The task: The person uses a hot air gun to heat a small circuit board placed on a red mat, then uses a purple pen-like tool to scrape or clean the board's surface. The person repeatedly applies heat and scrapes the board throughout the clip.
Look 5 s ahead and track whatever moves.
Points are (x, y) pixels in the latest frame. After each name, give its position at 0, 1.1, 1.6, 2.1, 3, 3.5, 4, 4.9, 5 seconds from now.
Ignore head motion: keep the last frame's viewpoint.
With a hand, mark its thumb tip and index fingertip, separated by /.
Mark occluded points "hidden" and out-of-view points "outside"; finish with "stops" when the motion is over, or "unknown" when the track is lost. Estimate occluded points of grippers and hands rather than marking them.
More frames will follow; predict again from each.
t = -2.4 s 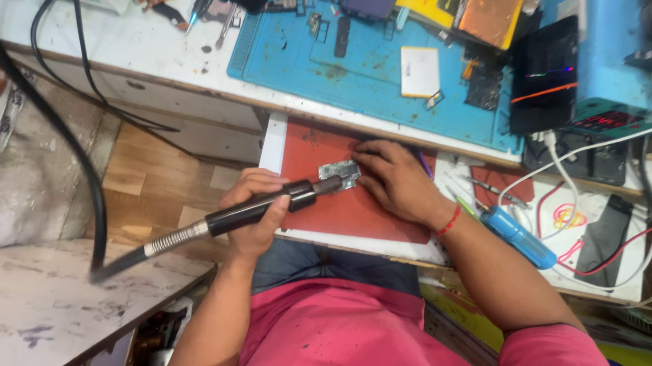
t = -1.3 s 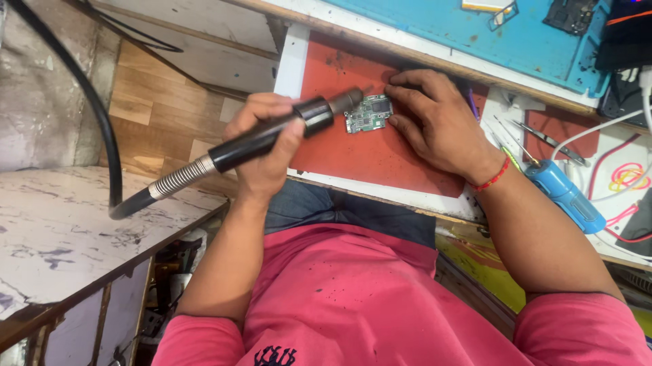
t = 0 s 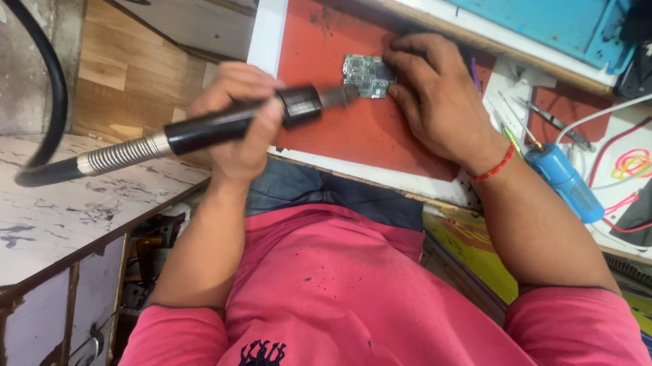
black hot air gun: (247, 121) (266, 131) (266, 121) (253, 118) (314, 150) outside hidden hidden hidden
small green circuit board: (369, 76) (369, 76) (369, 76) (369, 76) (369, 76) (369, 76) (369, 76) (377, 99) (380, 87)
purple toothbrush: (476, 77) (476, 77) (476, 77) (476, 77) (476, 77) (476, 77) (476, 77) (479, 113) (444, 105)
left hand: (274, 103)/(265, 96) (307, 127)/(290, 109) (302, 109)/(284, 97) (285, 101)/(268, 91) (340, 159)/(322, 107) outside outside (368, 124)/(355, 77) (360, 124)/(349, 83)
right hand: (394, 91)/(390, 54) (389, 103)/(385, 63) (388, 103)/(388, 68) (390, 98)/(394, 65) (354, 156)/(345, 102) (375, 127)/(409, 79) (375, 134)/(391, 87) (485, 132)/(491, 110) (463, 146)/(455, 113)

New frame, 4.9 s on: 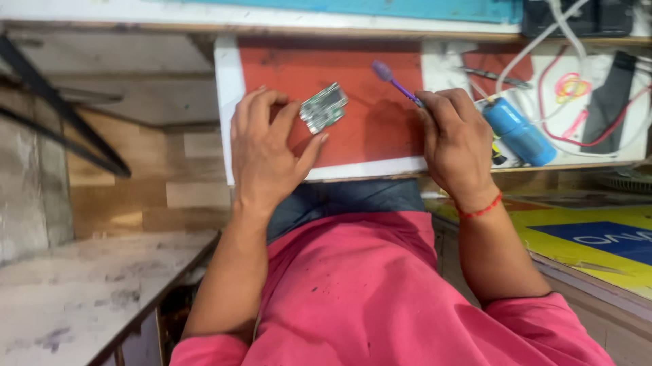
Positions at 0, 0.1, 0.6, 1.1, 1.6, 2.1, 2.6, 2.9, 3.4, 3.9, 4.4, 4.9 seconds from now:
purple toothbrush: (405, 91) (371, 95) (324, 105) (331, 89) (329, 115) (322, 135) (346, 117) (333, 97) (315, 116) (291, 106) (298, 126) (323, 113)
left hand: (324, 130)/(298, 97) (317, 133)/(296, 103) (318, 131)/(297, 103) (320, 132)/(299, 108) (317, 133)/(297, 106) (324, 134)/(306, 106) (323, 135)/(303, 108) (313, 132)/(295, 108) (308, 131)/(285, 99) (309, 127)/(282, 89) (309, 130)/(284, 101) (314, 136)/(287, 110)
right hand: (421, 105)/(418, 86) (407, 122)/(390, 97) (361, 135)/(346, 108) (373, 137)/(343, 103) (363, 142)/(340, 114) (370, 147)/(339, 115) (370, 139)/(347, 108) (362, 127)/(340, 97) (358, 137)/(325, 113) (353, 146)/(317, 113) (350, 152)/(314, 123) (368, 146)/(336, 115)

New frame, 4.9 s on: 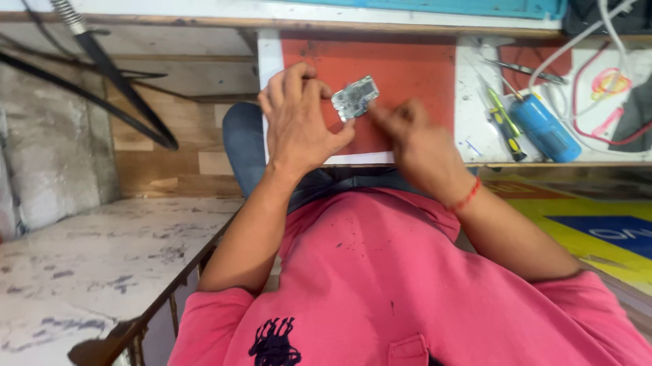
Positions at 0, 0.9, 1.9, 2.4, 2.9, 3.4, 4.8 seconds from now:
small green circuit board: (354, 99) (359, 96) (394, 66) (359, 85) (362, 91) (358, 97) (362, 100)
purple toothbrush: (368, 105) (372, 94) (418, 55) (365, 99) (360, 104) (370, 90) (376, 95)
left hand: (349, 123)/(326, 96) (350, 118)/(331, 94) outside/(390, 354) (352, 117)/(333, 72) (351, 115)/(338, 86) (348, 120)/(329, 90) (351, 124)/(331, 92)
right hand: (401, 137)/(373, 104) (397, 129)/(376, 97) (424, 103)/(406, 69) (398, 125)/(373, 94) (393, 130)/(371, 99) (398, 129)/(374, 98) (400, 127)/(378, 96)

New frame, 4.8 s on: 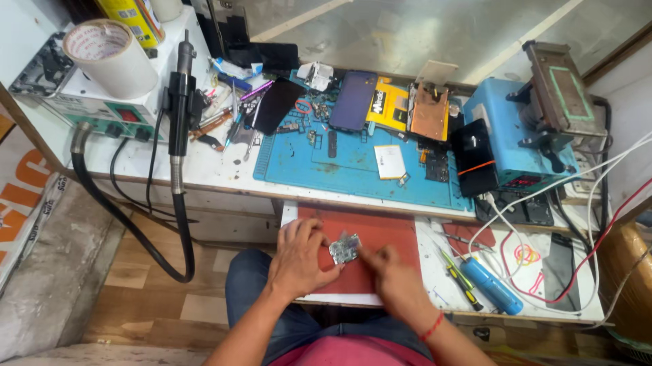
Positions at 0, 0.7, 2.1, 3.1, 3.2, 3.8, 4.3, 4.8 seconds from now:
purple toothbrush: (357, 246) (355, 249) (354, 260) (346, 241) (353, 257) (349, 255) (339, 265) (343, 267)
right hand: (375, 272)/(358, 247) (375, 280)/(360, 256) (376, 279)/(359, 254) (373, 278)/(354, 253) (376, 277)/(359, 252) (367, 280)/(351, 259) (370, 285)/(349, 261) (377, 285)/(355, 257)

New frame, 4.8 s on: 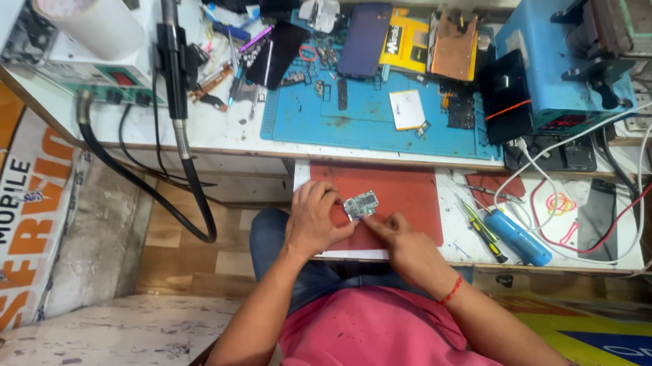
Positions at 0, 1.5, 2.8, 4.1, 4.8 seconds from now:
small green circuit board: (361, 205) (362, 200) (358, 197) stops
right hand: (397, 235)/(374, 206) (393, 216)/(373, 190) (391, 223)/(366, 202) stops

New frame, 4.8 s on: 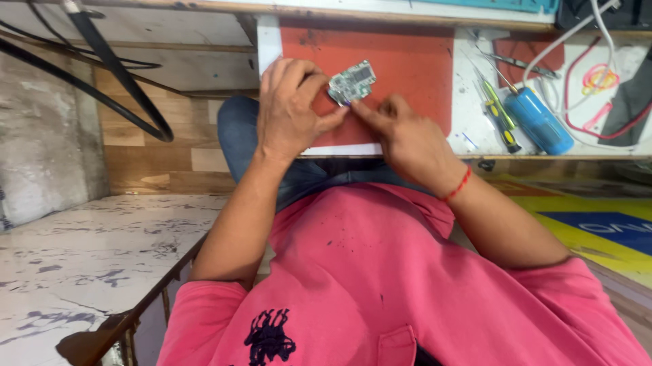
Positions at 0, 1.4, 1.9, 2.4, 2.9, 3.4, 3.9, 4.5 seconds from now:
purple toothbrush: (349, 102) (368, 72) (352, 104) (366, 104) (370, 98) (374, 101) (353, 104) (367, 72)
right hand: (392, 123)/(362, 93) (398, 122)/(373, 87) (396, 124)/(365, 89) (394, 126)/(368, 86) (397, 125)/(374, 84) (395, 127)/(375, 88) (390, 130)/(359, 93) (393, 119)/(369, 89)

